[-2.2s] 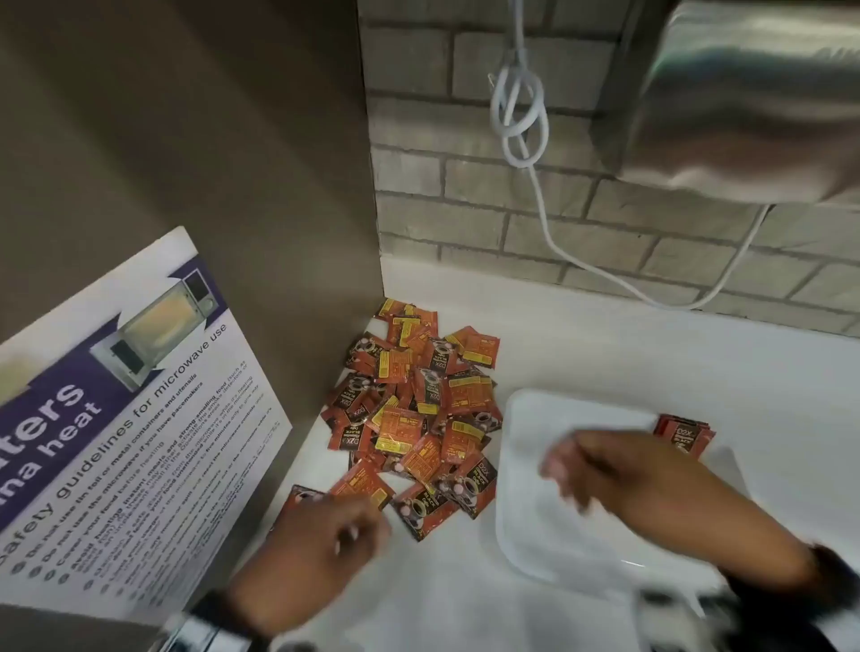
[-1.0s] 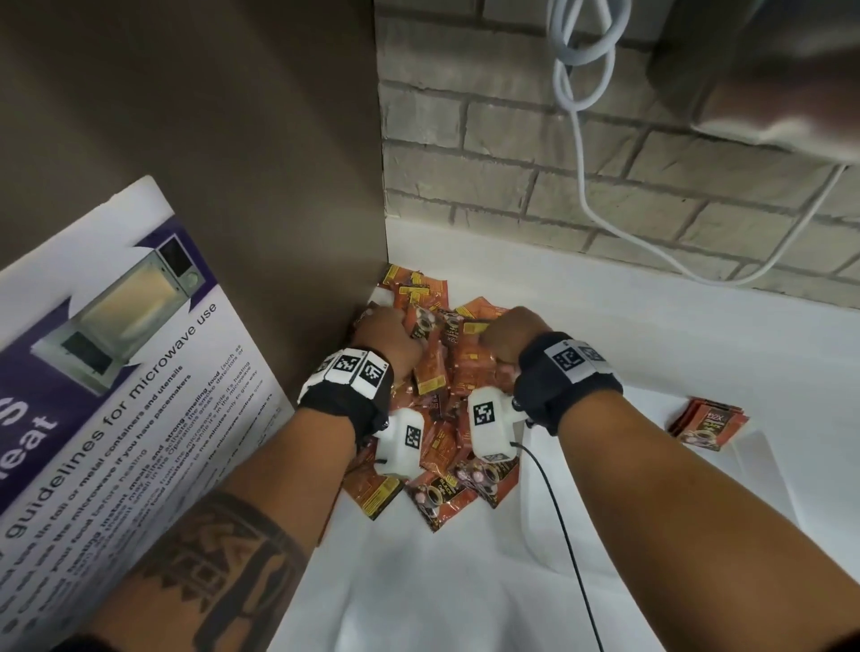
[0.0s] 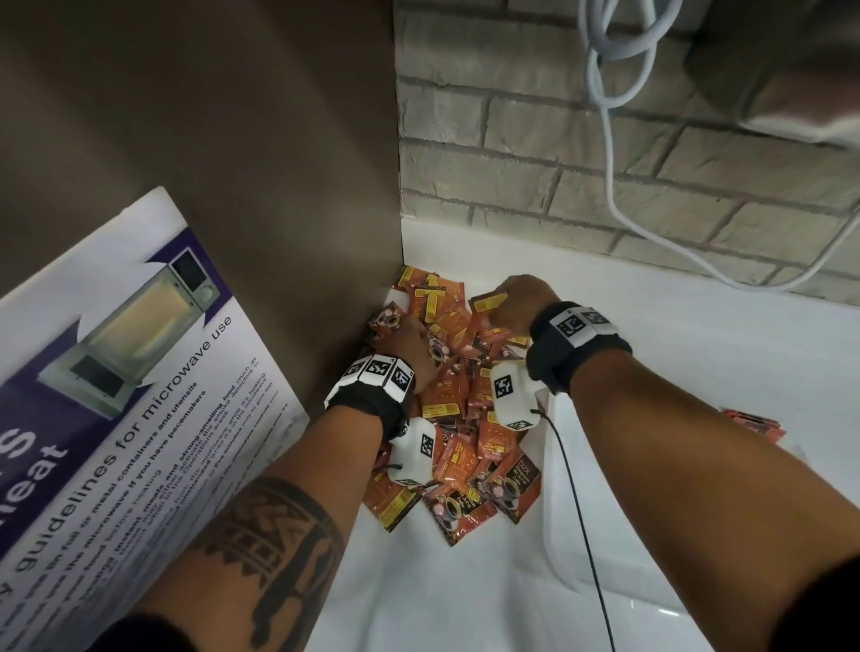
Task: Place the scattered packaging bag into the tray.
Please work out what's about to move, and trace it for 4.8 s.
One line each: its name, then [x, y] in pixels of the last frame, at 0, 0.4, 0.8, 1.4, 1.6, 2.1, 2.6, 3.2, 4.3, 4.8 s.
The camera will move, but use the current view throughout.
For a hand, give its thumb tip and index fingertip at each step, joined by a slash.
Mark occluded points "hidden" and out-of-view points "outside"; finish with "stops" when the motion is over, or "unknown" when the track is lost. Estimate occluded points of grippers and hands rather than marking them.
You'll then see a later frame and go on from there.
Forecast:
bunch of orange coffee sachets: [438, 350] [439, 354] [437, 348] [589, 394] [606, 472] [578, 525] stops
bunch of orange coffee sachets: [489, 316] [481, 376] [481, 374] [639, 444] [637, 513] [629, 541] stops
bunch of orange coffee sachets: hidden hidden hidden hidden hidden [462, 328] [462, 328] [443, 327] [462, 311] [621, 440]
bunch of orange coffee sachets: [394, 336] [394, 336] [394, 336] [394, 336] [394, 336] [394, 336] hidden hidden [416, 351] [412, 348]
left hand: [429, 371]/[420, 328] [430, 372]/[421, 331] [433, 354]/[417, 319] [582, 392]/[577, 365] [602, 465]/[602, 433] [596, 446]/[588, 401] [426, 334]/[402, 303] [410, 351]/[394, 326] [421, 365]/[390, 324] [394, 338]/[391, 328]
right hand: [484, 328]/[497, 315] [489, 404]/[500, 389] [482, 388]/[502, 372] [629, 441]/[639, 433] [639, 495]/[638, 479] [644, 442]/[643, 436] [481, 306]/[481, 311] [454, 349]/[463, 322] [459, 320]/[468, 312] [616, 441]/[619, 413]

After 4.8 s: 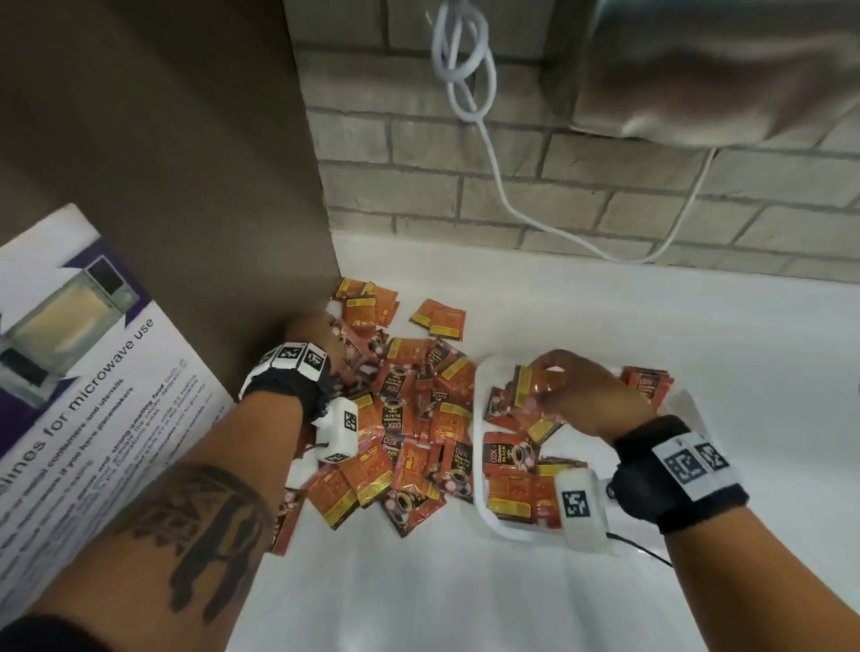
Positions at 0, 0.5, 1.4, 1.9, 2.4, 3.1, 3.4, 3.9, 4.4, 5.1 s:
bunch of orange coffee sachets: [532, 399] [524, 463] hidden hidden hidden hidden hidden hidden hidden hidden
bunch of orange coffee sachets: [352, 350] [518, 401] [516, 494] stops
bunch of orange and yellow sachets: [364, 301] [364, 301] [357, 292] [386, 306] [398, 341] [397, 346] [389, 332] [390, 334] [395, 339] [394, 328]
bunch of orange and yellow sachets: [439, 319] [439, 319] [439, 319] [439, 319] [426, 313] [415, 329] [416, 333] [411, 332] [413, 347] [411, 343]
left hand: [334, 342]/[331, 333] [515, 405]/[508, 379] [417, 323]/[408, 312] [379, 313]/[377, 299] [383, 344]/[391, 335] [383, 360]/[389, 336] [379, 368]/[371, 323] [382, 361]/[367, 314] [377, 356]/[377, 326] [384, 344]/[382, 324]
right hand: [532, 403]/[532, 379] [543, 407]/[543, 386] [472, 324]/[464, 332] [433, 321]/[436, 326] [434, 352]/[444, 321] [433, 361]/[447, 345] [413, 336]/[417, 324] [411, 354]/[421, 326] [433, 363]/[430, 346] [405, 354]/[418, 351]

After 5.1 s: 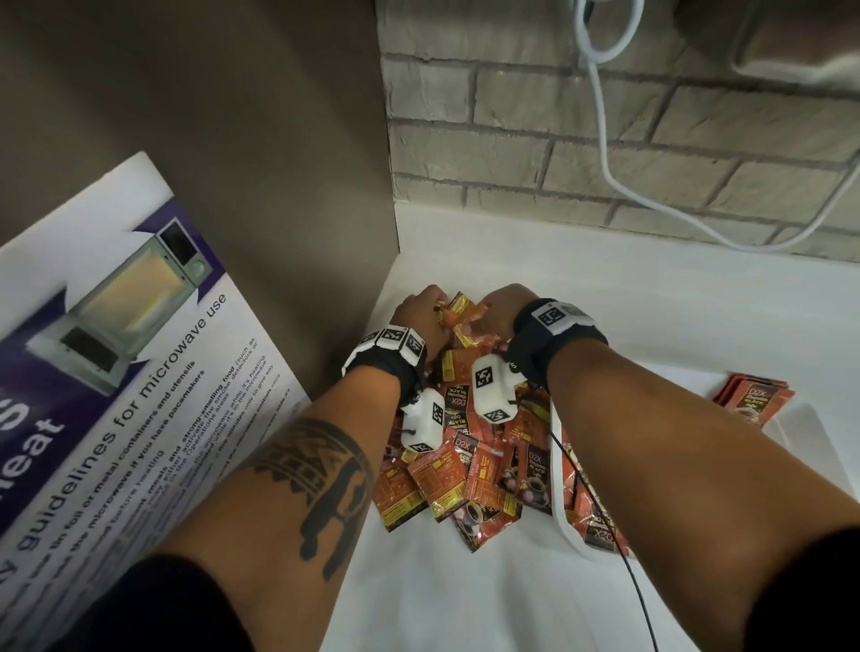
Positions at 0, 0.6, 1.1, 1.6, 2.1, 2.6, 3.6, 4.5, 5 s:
bunch of orange and yellow sachets: [453, 309] [434, 260] [614, 359] [626, 390] [647, 385] stops
bunch of orange and yellow sachets: [473, 327] [570, 255] [622, 450] [623, 449] hidden hidden hidden hidden hidden
bunch of orange coffee sachets: hidden hidden hidden hidden [505, 391] [453, 379] [504, 352] [475, 388] [642, 375]
bunch of orange coffee sachets: hidden hidden [408, 384] [408, 384] [403, 377] [398, 370] [409, 378] [441, 366] [464, 357]
left hand: [447, 327]/[444, 305] [421, 275]/[428, 251] [617, 376]/[616, 348] [604, 411]/[600, 363] [411, 369]/[386, 336] [395, 384]/[384, 371] [393, 403]/[385, 374] [425, 411]/[435, 359] [465, 374]/[457, 338]
right hand: [468, 340]/[481, 337] [573, 246]/[580, 244] [632, 436]/[639, 455] [632, 446]/[636, 447] [539, 374]/[530, 364] [455, 385]/[469, 361] [492, 344]/[497, 322] [470, 396]/[487, 388] [626, 358]/[639, 350]

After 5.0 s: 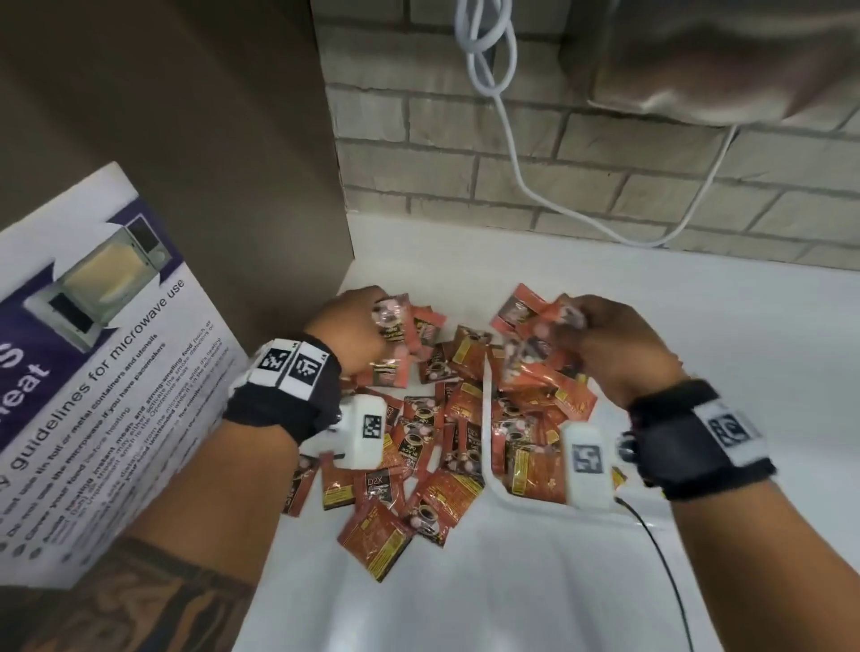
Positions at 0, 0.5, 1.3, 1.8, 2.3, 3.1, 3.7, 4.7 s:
bunch of orange coffee sachets: [540, 343] [571, 442] [556, 464] [556, 464] [556, 464] [556, 464] hidden hidden
bunch of orange coffee sachets: [398, 336] [535, 417] hidden hidden hidden hidden hidden hidden
bunch of orange coffee sachets: [397, 332] [397, 332] [397, 332] [394, 328] [393, 321] [435, 298] [425, 371] [531, 398]
bunch of orange coffee sachets: hidden [358, 356] [370, 361] [371, 362] [382, 363] [377, 338] [363, 399] [473, 340]
left hand: [404, 354]/[396, 324] [523, 428]/[528, 382] [353, 359]/[342, 331] [376, 389]/[351, 349] [383, 391]/[369, 350] [381, 357]/[367, 324] [349, 411]/[322, 384] [478, 350]/[456, 331]
right hand: [529, 331]/[542, 325] [568, 435]/[571, 414] [457, 336]/[452, 338] [408, 322]/[411, 306] [403, 326]/[414, 324] [432, 310]/[441, 297] [428, 377]/[436, 350] [534, 403]/[533, 385]

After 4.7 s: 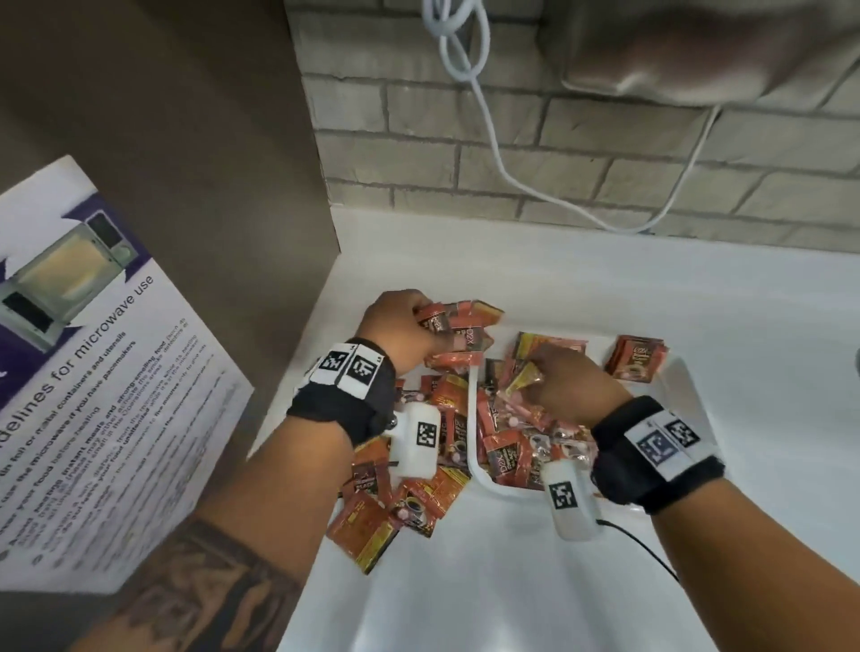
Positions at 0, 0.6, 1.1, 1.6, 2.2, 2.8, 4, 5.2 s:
bunch of orange coffee sachets: [516, 387] [519, 450] [519, 450] [519, 450] [519, 450] [519, 450] hidden hidden
bunch of orange coffee sachets: [457, 331] [508, 345] [465, 335] hidden hidden hidden hidden hidden
bunch of orange coffee sachets: hidden hidden [482, 314] [461, 329] [454, 318] [446, 341] [428, 383] [553, 393]
bunch of orange coffee sachets: hidden hidden hidden [444, 351] [403, 326] [384, 382] [361, 401] [358, 385]
left hand: [461, 341]/[439, 323] [506, 366]/[492, 328] [446, 359]/[457, 338] [442, 374]/[445, 332] [391, 345]/[391, 316] [375, 408]/[368, 361] [338, 426]/[345, 395] [358, 421]/[352, 401]
right hand: [519, 392]/[518, 374] [540, 401]/[543, 383] [499, 313]/[499, 312] [486, 332]/[485, 308] [457, 324]/[472, 313] [459, 358]/[465, 336] [447, 392]/[453, 377] [550, 398]/[566, 374]

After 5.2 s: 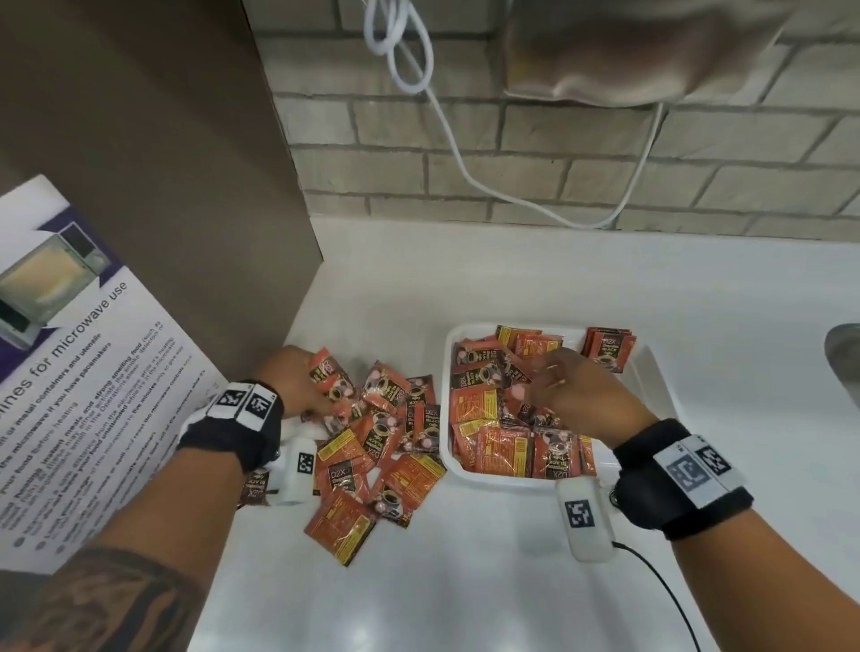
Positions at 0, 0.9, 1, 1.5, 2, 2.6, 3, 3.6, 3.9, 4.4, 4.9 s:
bunch of orange coffee sachets: [332, 383] [531, 399] [534, 407] [478, 400] hidden hidden hidden hidden hidden hidden hidden
bunch of orange coffee sachets: [344, 464] [344, 464] [344, 464] [344, 464] [315, 458] [318, 448] [332, 457] [318, 410] [394, 345] [496, 390] [491, 404]
bunch of orange coffee sachets: [388, 387] [388, 387] [388, 387] [388, 387] [387, 387] [373, 364] [361, 421] [361, 387] [467, 329] [540, 383] [492, 357]
left hand: [334, 418]/[327, 399] [522, 440]/[527, 367] [521, 446]/[529, 375] [362, 420]/[346, 394] [330, 499]/[296, 429] [330, 461]/[315, 402] [347, 497]/[333, 399] [322, 425]/[321, 397] [407, 364]/[399, 334] [502, 418]/[488, 345] [441, 385]/[446, 353]
right hand: [513, 387]/[531, 364] [536, 418]/[544, 408] [538, 410]/[548, 400] [493, 380]/[490, 370] [382, 388]/[394, 352] [379, 373]/[388, 369] [372, 454]/[368, 389] [361, 400]/[366, 394] [462, 342]/[468, 332] [523, 405]/[546, 378] [494, 368]/[491, 358]

